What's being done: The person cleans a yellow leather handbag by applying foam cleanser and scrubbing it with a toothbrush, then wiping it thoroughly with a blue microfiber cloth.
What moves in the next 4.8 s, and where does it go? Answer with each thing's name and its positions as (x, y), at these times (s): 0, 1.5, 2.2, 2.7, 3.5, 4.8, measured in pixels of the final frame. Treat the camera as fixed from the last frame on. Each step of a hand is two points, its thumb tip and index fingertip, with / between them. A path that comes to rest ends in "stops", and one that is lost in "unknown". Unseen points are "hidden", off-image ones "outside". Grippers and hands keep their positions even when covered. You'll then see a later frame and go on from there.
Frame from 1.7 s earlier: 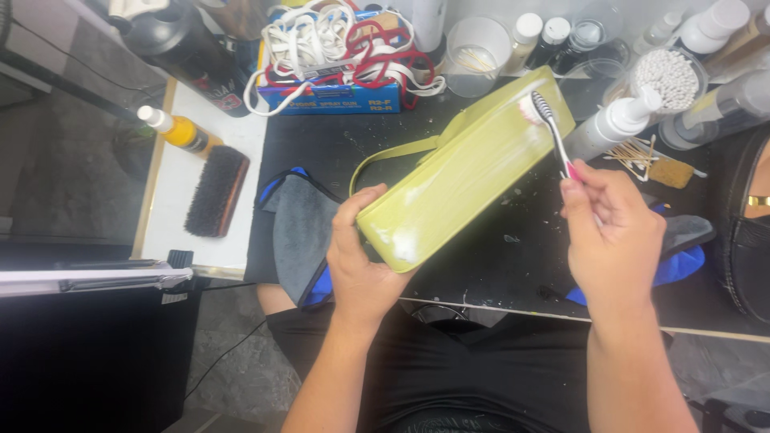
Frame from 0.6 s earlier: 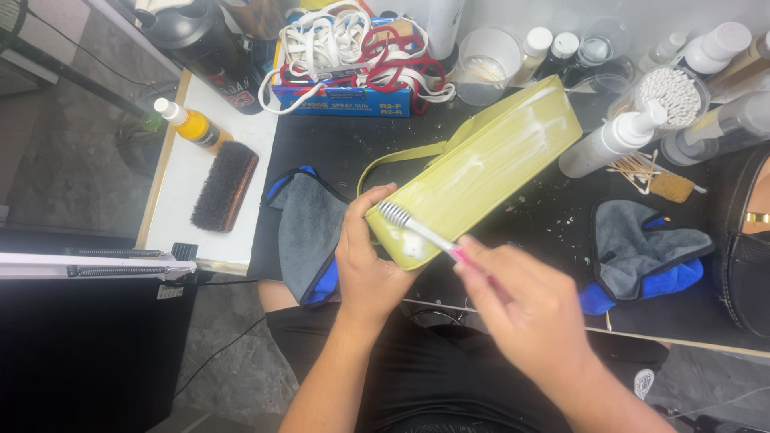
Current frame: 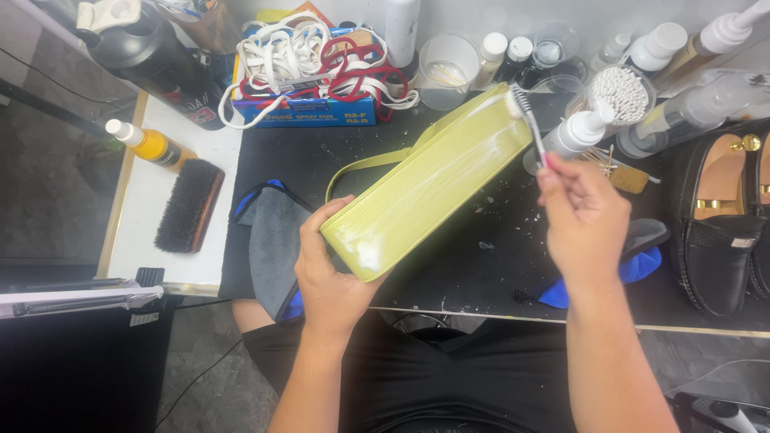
pink and white toothbrush: (543, 156) (458, 237) (438, 230) (432, 223) (548, 169) (448, 262)
right hand: (541, 176)/(544, 160) (465, 252)/(470, 228) (462, 238)/(441, 219) (462, 231)/(449, 212) (547, 188)/(552, 172) (470, 279)/(463, 248)

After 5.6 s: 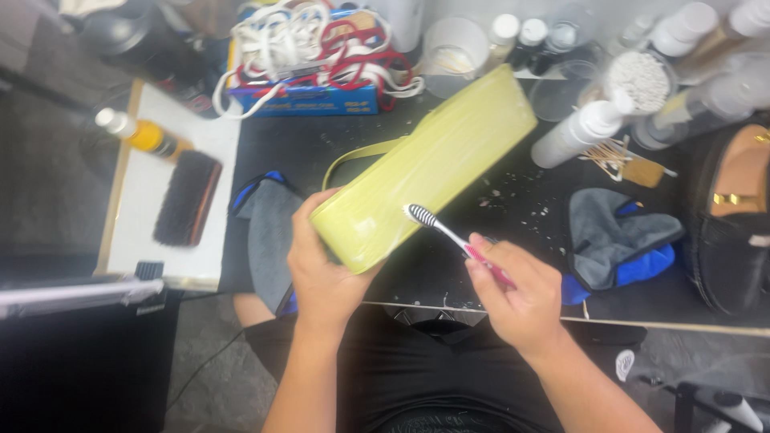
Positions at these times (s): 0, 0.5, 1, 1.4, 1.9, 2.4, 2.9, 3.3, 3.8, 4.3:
yellow leather handbag: (422, 168) (428, 175) (392, 175) (404, 176) (411, 170) (409, 167) (407, 172) (443, 134) (363, 180) (382, 195)
pink and white toothbrush: (468, 249) (478, 208) (514, 172) (508, 181) stops
blue and grey microfiber cloth: (618, 243) (618, 243) (618, 243) (618, 243) (618, 243) (583, 248) hidden (297, 218) (327, 185) (391, 130)
left hand: (394, 239)/(333, 190) (399, 244)/(342, 197) (371, 251)/(296, 214) (381, 246)/(315, 206) (390, 240)/(323, 197) (391, 239)/(324, 196) (389, 244)/(329, 202) (372, 240)/(329, 203) (376, 239)/(324, 206) (371, 242)/(323, 208)
right hand: (479, 254)/(483, 236) (496, 228)/(497, 204) (524, 210)/(523, 176) (542, 245)/(569, 203) (566, 278)/(593, 233) (615, 248)/(637, 247) (421, 314)/(473, 276) (319, 254)/(306, 194) (356, 208)/(344, 161) (430, 132)/(434, 90)

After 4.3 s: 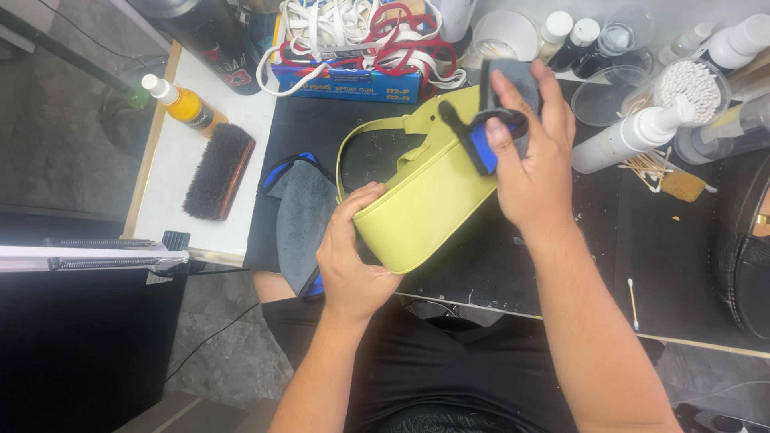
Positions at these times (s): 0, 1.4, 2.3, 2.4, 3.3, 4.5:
yellow leather handbag: (436, 186) (436, 175) (443, 169) (456, 168) (496, 168) (449, 181)
blue and grey microfiber cloth: (496, 118) (550, 113) (474, 188) (452, 236) (645, 240) (611, 243)
left hand: (417, 234)/(374, 194) (407, 233)/(363, 194) (413, 236)/(370, 192) (414, 235)/(364, 183) (411, 259)/(394, 185) (399, 214)/(356, 188)
right hand: (491, 126)/(498, 83) (538, 116)/(558, 106) (453, 202)/(471, 184) (430, 251)/(448, 234) (605, 251)/(646, 234) (573, 232)/(603, 189)

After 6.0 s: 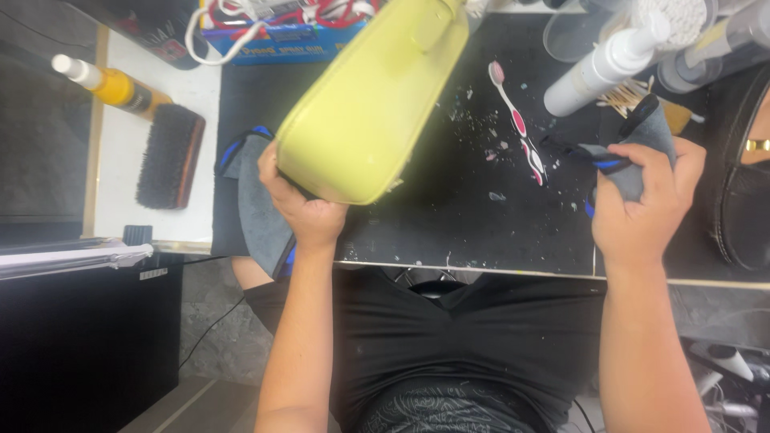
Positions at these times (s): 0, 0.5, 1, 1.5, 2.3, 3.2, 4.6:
yellow leather handbag: (371, 102) (405, 124) (402, 124) (400, 120) (405, 123) (414, 147) (416, 125)
blue and grey microfiber cloth: (632, 154) (607, 156) (608, 157) (603, 151) (604, 153) (596, 224) (596, 224)
left hand: (347, 166)/(284, 145) (356, 172)/(305, 149) (356, 171)/(305, 150) (358, 169)/(301, 147) (362, 170)/(305, 149) (386, 200)/(322, 159) (440, 179)/(373, 126)
right hand: (602, 178)/(616, 161) (575, 181)/(591, 167) (576, 177)/(593, 166) (575, 179)/(592, 167) (575, 174)/(593, 164) (446, 257)/(460, 183) (481, 192)/(477, 196)

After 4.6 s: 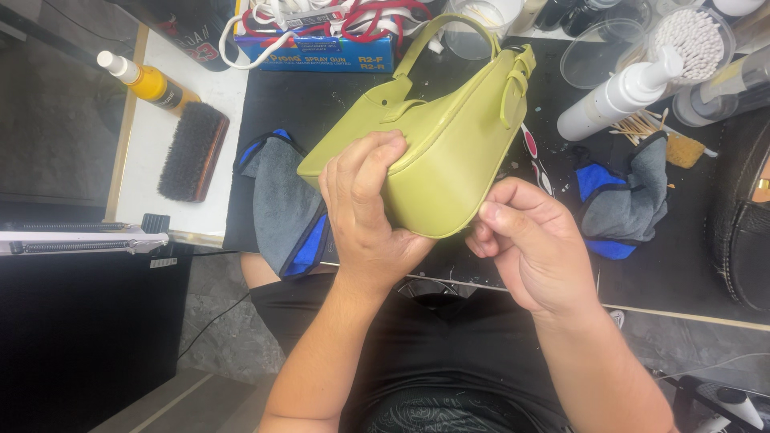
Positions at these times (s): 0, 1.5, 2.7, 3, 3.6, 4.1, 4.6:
yellow leather handbag: (436, 142) (421, 129) (386, 146) (397, 139) (400, 129) (394, 122) (388, 123)
white foam pump bottle: (615, 99) (615, 99) (455, 138) (493, 102) (520, 67) (457, 181) (467, 159)
left hand: (455, 195)/(396, 140) (430, 181)/(346, 125) (426, 180)/(340, 113) (427, 182)/(340, 113) (421, 181)/(332, 113) (417, 176)/(325, 107) (412, 172)/(315, 106)
right hand: (494, 210)/(490, 213) (604, 134)/(701, 99) (475, 163)/(411, 93) (495, 137)/(452, 48) (515, 111)/(486, 15) (469, 201)/(414, 127) (478, 177)/(436, 109)

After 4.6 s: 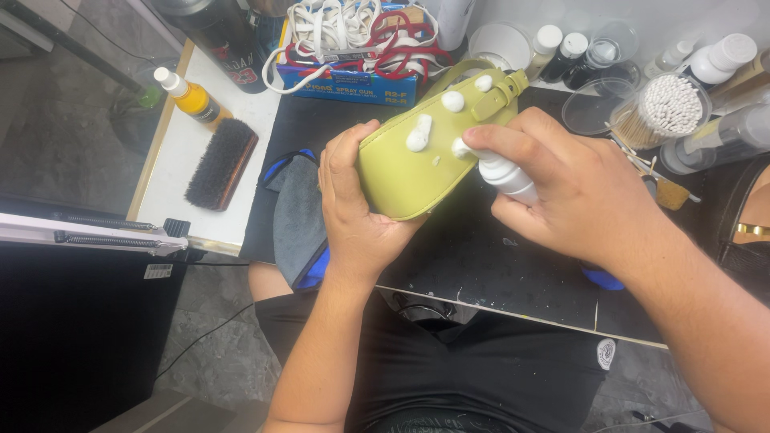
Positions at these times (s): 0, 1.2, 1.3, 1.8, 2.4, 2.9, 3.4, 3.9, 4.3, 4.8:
yellow leather handbag: (427, 144) (433, 142) (432, 143) (433, 147) (426, 149) (440, 150) (443, 149) stops
pink and white toothbrush: (554, 223) (554, 223) (554, 223) (554, 223) (554, 223) (554, 223) (564, 187) (543, 188) (522, 220) (530, 207)
white foam pump bottle: (507, 174) (541, 149) (539, 146) (557, 132) (604, 138) stops
left hand: (441, 189)/(369, 125) (443, 191)/(377, 126) (441, 192)/(373, 127) (443, 192)/(374, 133) (441, 194)/(364, 138) (445, 196)/(378, 134) (450, 197)/(395, 135) (459, 199)/(402, 135) stops
right hand: (501, 196)/(474, 134) (522, 172)/(517, 114) (519, 172)/(516, 111) (524, 164)/(532, 95) (573, 152)/(645, 105) (555, 209)/(586, 199) (563, 213)/(558, 206) (539, 227)/(537, 209) (521, 235)/(522, 221) (525, 229)/(528, 217)

